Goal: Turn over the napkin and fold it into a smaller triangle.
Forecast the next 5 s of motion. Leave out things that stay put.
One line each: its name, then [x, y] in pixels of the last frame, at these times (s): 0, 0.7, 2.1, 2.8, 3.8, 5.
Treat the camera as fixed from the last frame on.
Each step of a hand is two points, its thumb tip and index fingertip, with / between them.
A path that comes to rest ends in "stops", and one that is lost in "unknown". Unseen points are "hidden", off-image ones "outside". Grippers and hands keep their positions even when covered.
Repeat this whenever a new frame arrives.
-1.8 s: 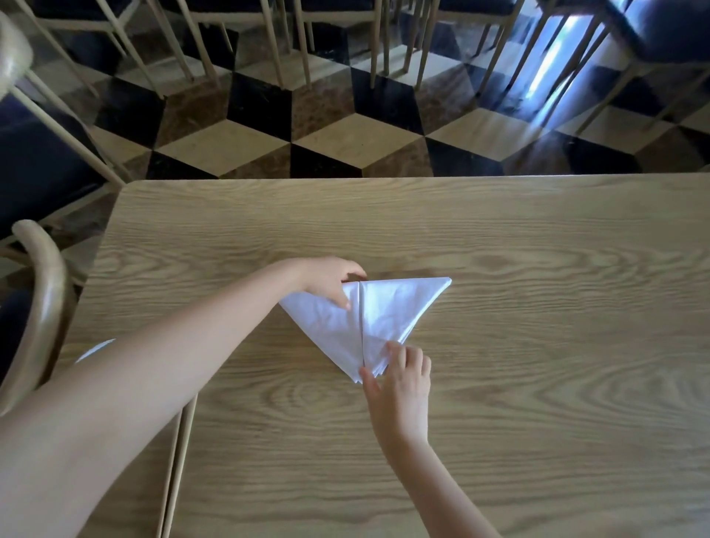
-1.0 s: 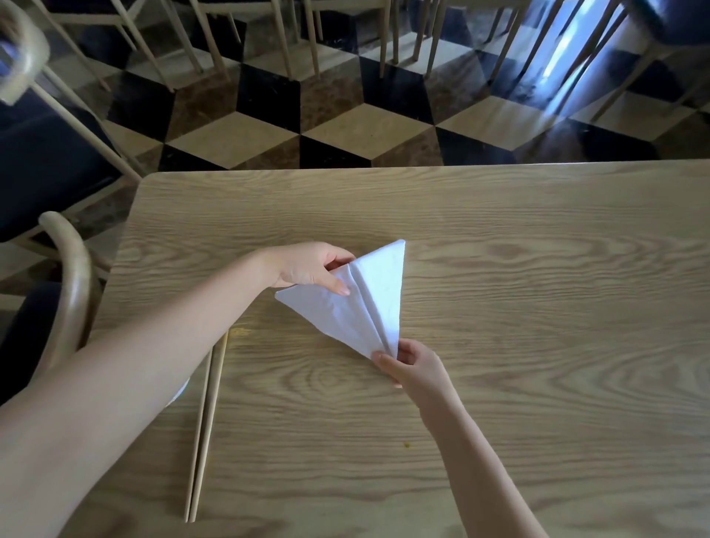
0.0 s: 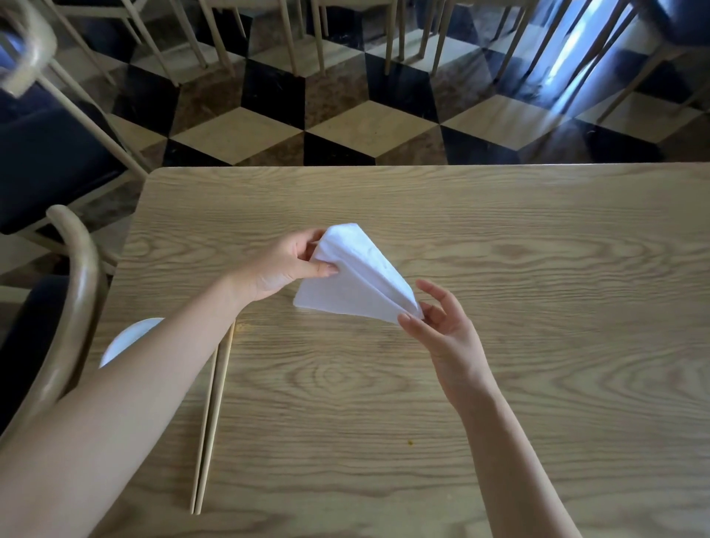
white cloth napkin: [355, 277] [360, 282] [365, 287] [379, 275] [381, 328] [383, 335]
left hand: [337, 273]/[349, 241] [344, 275]/[338, 239] [348, 271]/[348, 249] [347, 270]/[350, 244] [348, 352]/[327, 322] [360, 354]/[345, 326]
right hand: [399, 319]/[411, 284] [400, 293]/[396, 274] [412, 309]/[410, 304] [444, 271]/[437, 268] [427, 315]/[428, 313] [404, 311]/[394, 281]

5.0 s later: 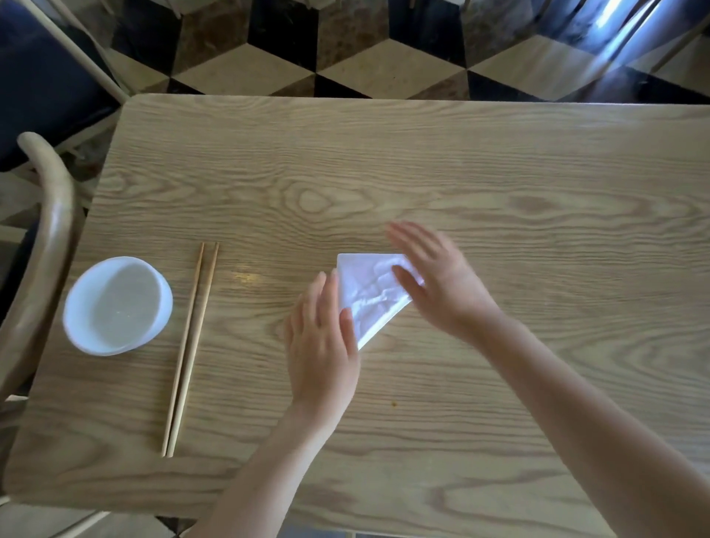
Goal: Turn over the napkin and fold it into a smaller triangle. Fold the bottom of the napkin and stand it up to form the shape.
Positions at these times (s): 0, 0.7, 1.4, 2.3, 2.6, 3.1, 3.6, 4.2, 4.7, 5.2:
white cloth napkin: [371, 289] [374, 288] [390, 285] [384, 292] [377, 295] [340, 285] [272, 316] [244, 313] [254, 311] [250, 312]
left hand: [343, 308]/[330, 277] [361, 310]/[330, 272] [360, 295]/[373, 281] [350, 304]/[362, 296] [335, 318]/[339, 316] [280, 269]/[288, 264] [242, 257]/[260, 266] [232, 364]/[245, 362] [247, 384]/[241, 363] [234, 393]/[227, 376]
right hand: [396, 263]/[388, 230] [418, 272]/[417, 240] [417, 278]/[416, 270] [420, 279]/[414, 277] [422, 284]/[414, 275] [388, 335]/[398, 331] [273, 385]/[276, 389] [246, 400]/[250, 380] [306, 359]/[287, 343] [275, 273]/[266, 252]

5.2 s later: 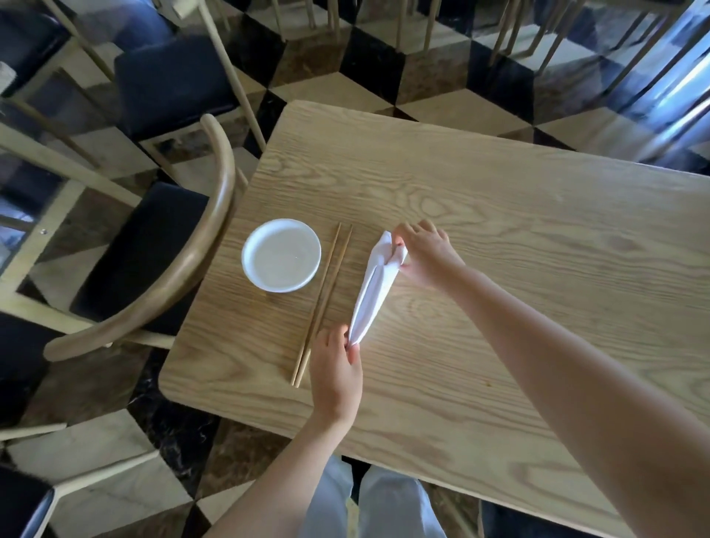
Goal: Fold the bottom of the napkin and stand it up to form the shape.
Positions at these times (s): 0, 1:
left hand: [353, 348]/[350, 332] [353, 354]/[352, 352]
right hand: [401, 258]/[395, 240] [388, 241]/[382, 242]

